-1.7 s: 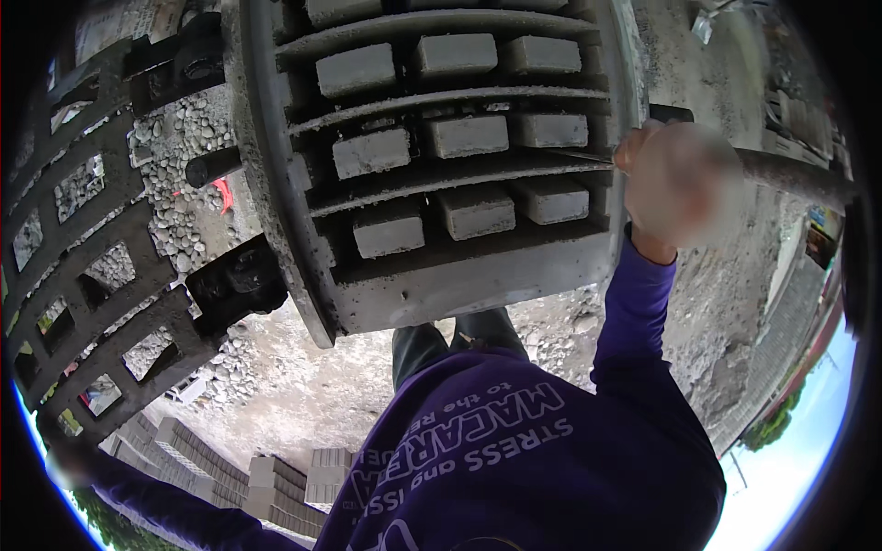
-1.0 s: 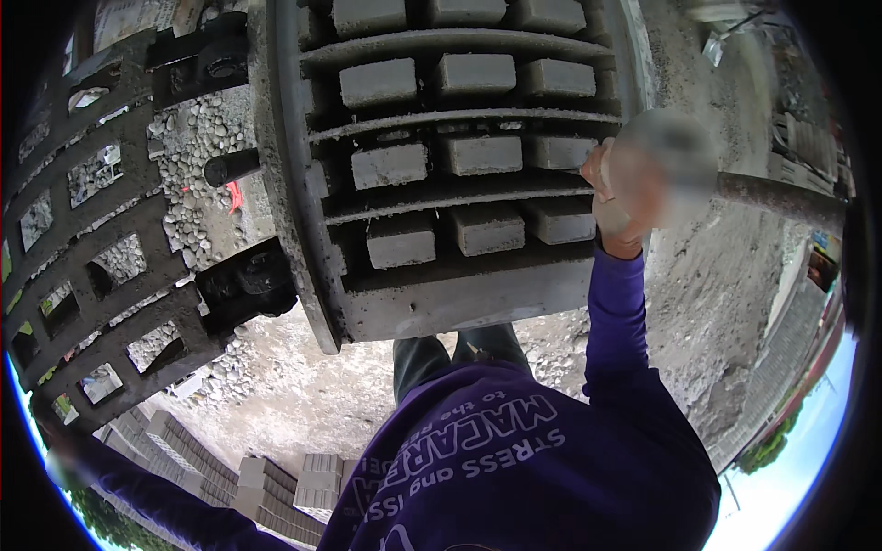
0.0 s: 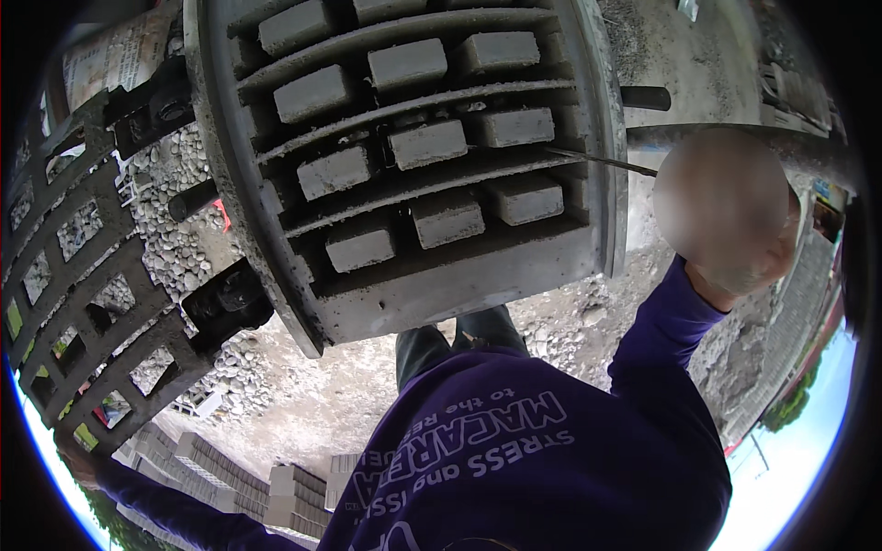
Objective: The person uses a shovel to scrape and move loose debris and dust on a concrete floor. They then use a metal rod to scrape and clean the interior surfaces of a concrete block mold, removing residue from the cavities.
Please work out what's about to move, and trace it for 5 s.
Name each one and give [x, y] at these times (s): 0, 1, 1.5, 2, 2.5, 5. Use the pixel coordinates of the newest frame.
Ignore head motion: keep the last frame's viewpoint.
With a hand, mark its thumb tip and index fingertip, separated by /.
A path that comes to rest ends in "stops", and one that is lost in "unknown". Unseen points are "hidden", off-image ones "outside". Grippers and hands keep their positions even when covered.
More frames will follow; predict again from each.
thin metal rod: [620, 164] [672, 132] [492, 103] [326, 130] [287, 162] [586, 105]

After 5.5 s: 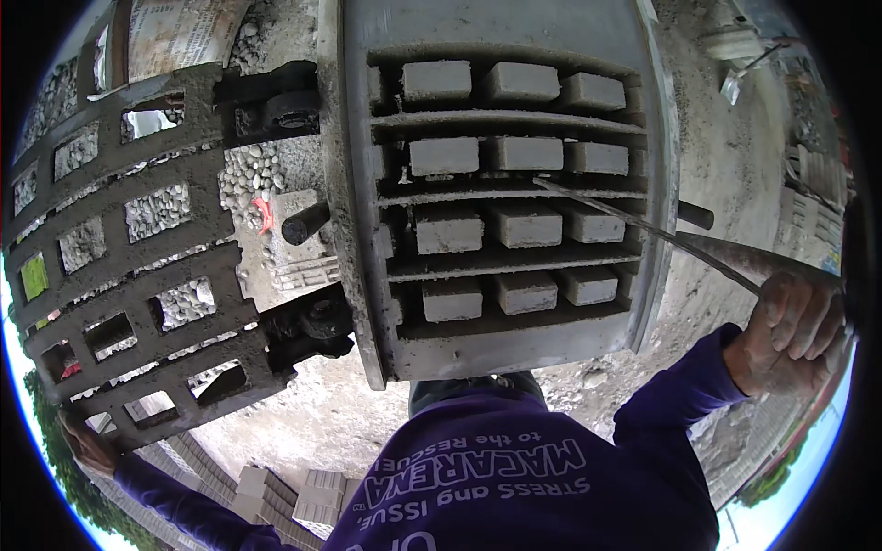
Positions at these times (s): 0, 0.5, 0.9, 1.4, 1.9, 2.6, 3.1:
thin metal rod: [664, 237] [543, 178] [486, 181] [511, 182] [487, 180] [453, 177] [479, 180]
right hand: [839, 331]/[812, 363] [677, 159]/[647, 212] [556, 173]/[551, 213] [639, 157]/[609, 205] [491, 166]/[493, 197] [531, 154]/[520, 197] [563, 176]/[550, 213]

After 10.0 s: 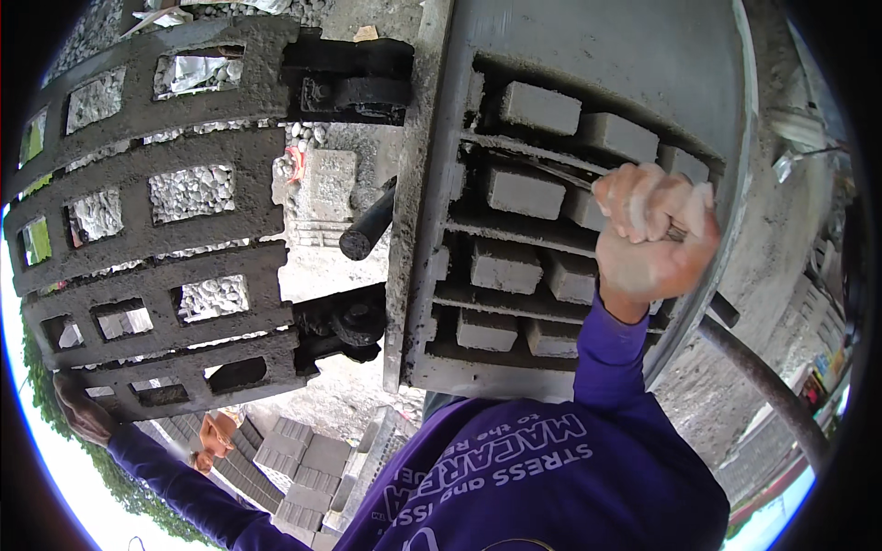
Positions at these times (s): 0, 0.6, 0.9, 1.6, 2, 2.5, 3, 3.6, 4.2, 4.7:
thin metal rod: [572, 179] [580, 180] [566, 170] [563, 168] [580, 183] [593, 187] [606, 190] [629, 197] [586, 176] [561, 169]
right hand: [696, 191]/[652, 231] [714, 186]/[667, 225] [668, 182]/[634, 218] [674, 163]/[638, 206] [699, 183]/[657, 221] [630, 170]/[603, 204] [734, 219]/[684, 249] [729, 226]/[690, 253] [681, 188]/[640, 222] [682, 189]/[641, 229]

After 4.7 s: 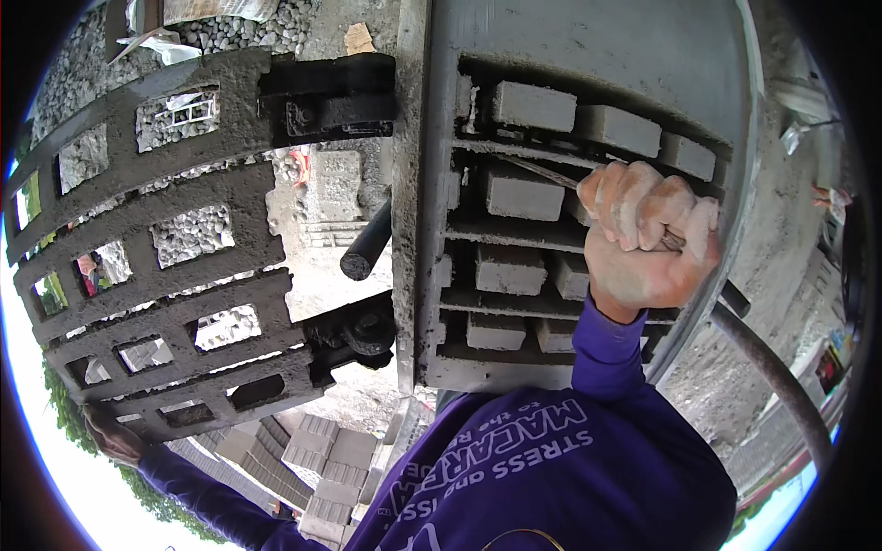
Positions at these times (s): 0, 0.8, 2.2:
thin metal rod: [554, 176] [600, 203] [499, 321]
left hand: [84, 411]/[83, 398] [78, 396]/[76, 383] [79, 383]/[81, 378]
right hand: [683, 194]/[640, 236] [820, 251]/[775, 278] [790, 217]/[685, 304]

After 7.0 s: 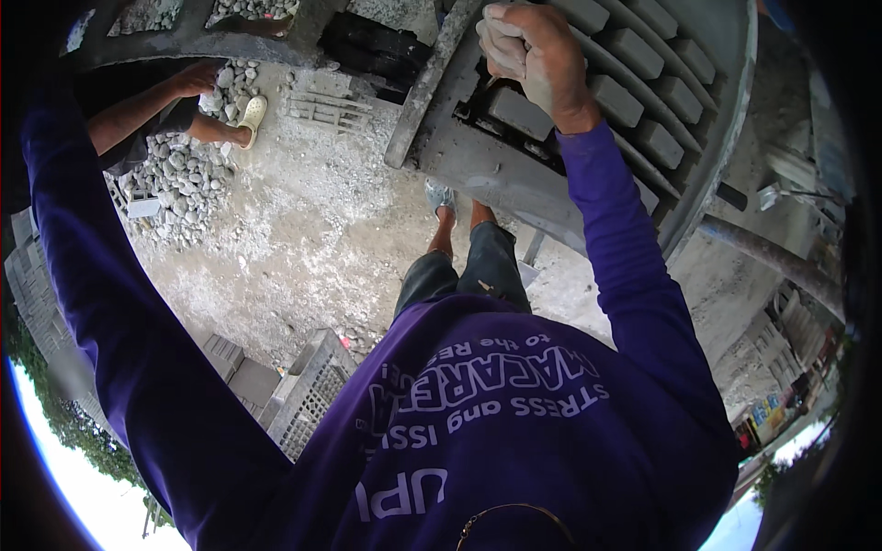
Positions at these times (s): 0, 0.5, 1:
thin metal rod: [489, 83] [568, 79] [748, 210]
right hand: [495, 9]/[516, 47] [687, 30]/[672, 85] unknown

